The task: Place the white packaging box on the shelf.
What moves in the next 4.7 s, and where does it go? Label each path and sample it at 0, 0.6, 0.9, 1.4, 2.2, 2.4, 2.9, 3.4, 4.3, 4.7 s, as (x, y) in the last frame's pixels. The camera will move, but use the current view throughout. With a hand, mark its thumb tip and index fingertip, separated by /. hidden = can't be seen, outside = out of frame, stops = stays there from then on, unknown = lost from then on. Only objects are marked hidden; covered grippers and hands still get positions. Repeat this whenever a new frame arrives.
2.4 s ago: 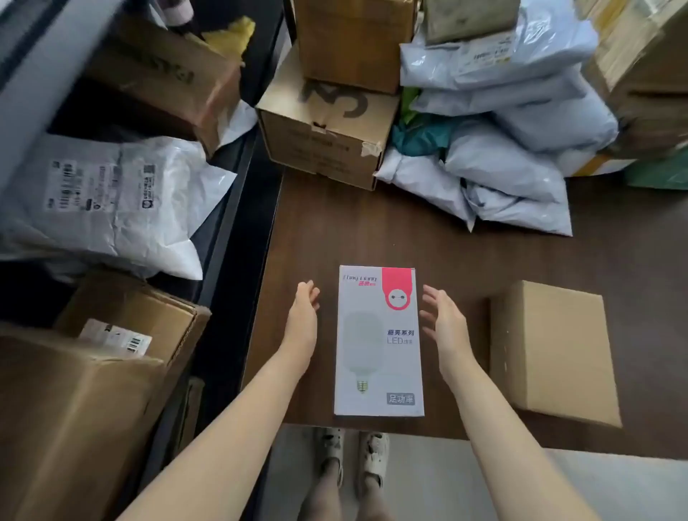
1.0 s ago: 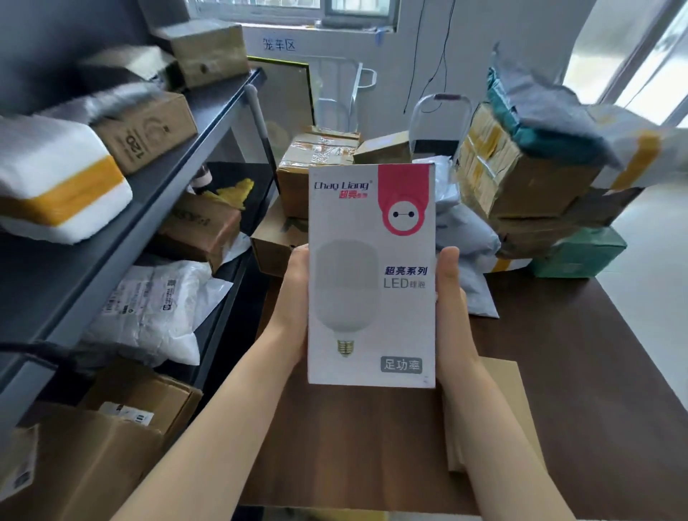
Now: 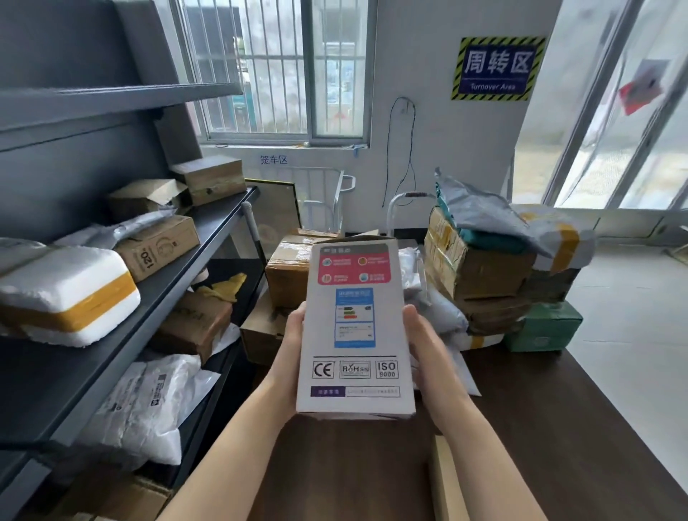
white LED bulb box: (356, 328) (353, 315) (351, 297) (373, 171) (393, 158) hidden hidden hidden hidden hidden
left hand: (316, 300)/(344, 317) (308, 304)/(335, 295) (312, 279)/(321, 262) (314, 163)/(312, 120) (219, 149)/outside unknown
right hand: (396, 309)/(385, 305) (404, 320)/(389, 317) (388, 276)/(377, 272) (419, 190)/(429, 146) (483, 172)/(441, 62) unknown

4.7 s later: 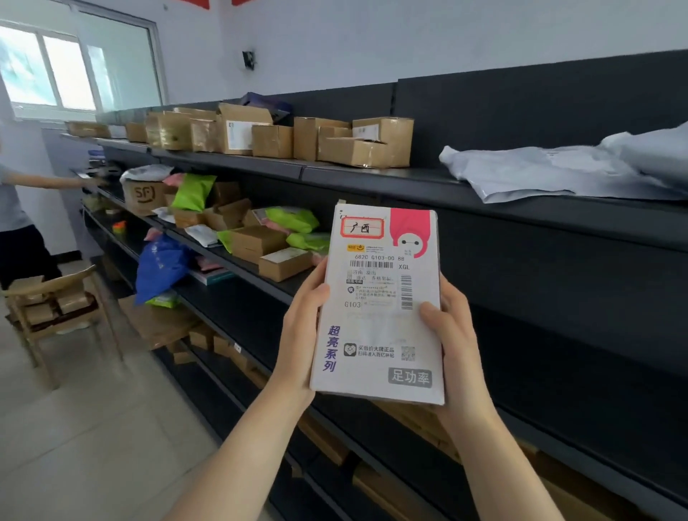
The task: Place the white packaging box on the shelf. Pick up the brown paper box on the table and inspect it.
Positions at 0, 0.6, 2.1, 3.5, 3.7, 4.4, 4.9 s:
white LED bulb box: (381, 303) (351, 273) (396, 294) (329, 252) (329, 252) hidden hidden
left hand: (331, 285)/(337, 258) (321, 248)/(345, 239) (383, 265)/(390, 272) (320, 205)/(343, 189) (311, 196)/(353, 173) unknown
right hand: (415, 311)/(425, 272) (351, 277)/(386, 257) (412, 275)/(410, 278) (413, 219)/(412, 200) (498, 255)/(468, 207) unknown

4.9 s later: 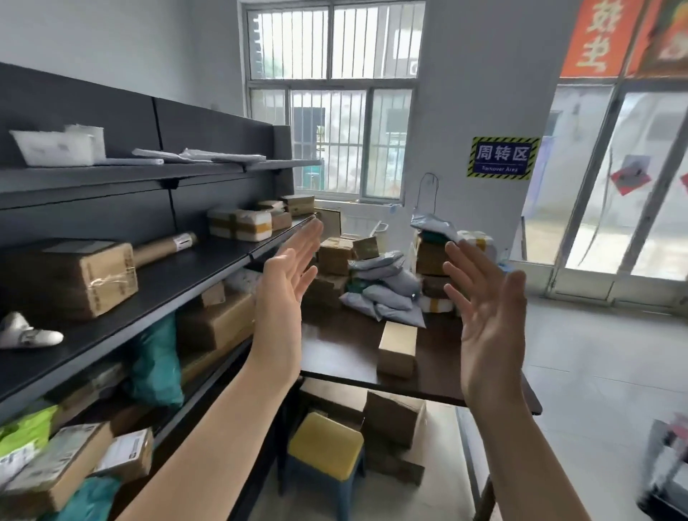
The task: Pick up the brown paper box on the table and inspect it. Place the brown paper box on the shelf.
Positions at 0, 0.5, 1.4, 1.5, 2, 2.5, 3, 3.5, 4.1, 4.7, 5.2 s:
small brown cardboard box: (398, 348) (398, 348) (398, 348) (398, 348) (398, 348) (405, 302) (417, 208) (431, 153) (433, 149) (420, 160) (416, 144)
left hand: (289, 253)/(318, 219) (384, 218)/(399, 204) (383, 262)/(391, 259) (381, 277)/(388, 275) (378, 327)/(385, 331) (389, 289)/(394, 294) (398, 201)/(409, 206) (409, 153)/(411, 152) (412, 149)/(417, 144) (411, 163)/(408, 154) (397, 147)/(398, 134)
right hand: (514, 274)/(461, 242) (498, 230)/(472, 217) (439, 273)/(430, 270) (435, 288)/(428, 286) (424, 332)/(420, 337) (417, 295)/(418, 300) (429, 208)/(431, 207) (449, 153)/(450, 145) (442, 148)/(441, 150) (442, 163)/(443, 156) (433, 156)/(439, 142)

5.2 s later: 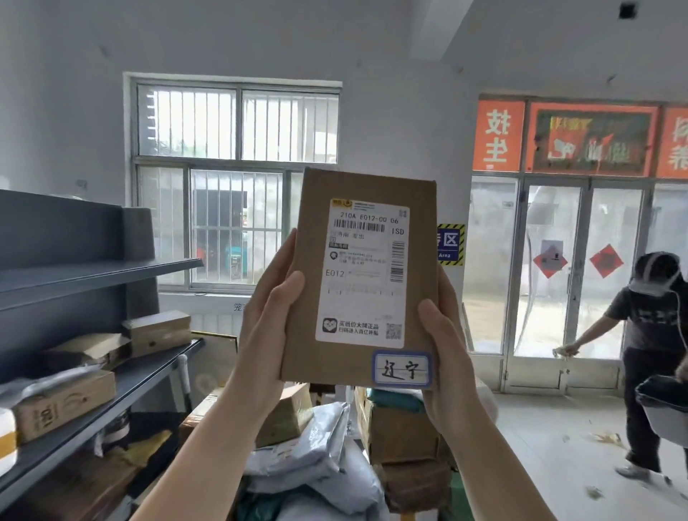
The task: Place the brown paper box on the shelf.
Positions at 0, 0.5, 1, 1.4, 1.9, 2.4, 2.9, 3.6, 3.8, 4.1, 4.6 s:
small brown cardboard box: (363, 279) (252, 371) hidden hidden hidden hidden hidden hidden hidden hidden hidden
left hand: (302, 279)/(305, 238) (119, 367)/(116, 292) unknown
right hand: (414, 307)/(416, 260) (321, 352)/(297, 291) unknown

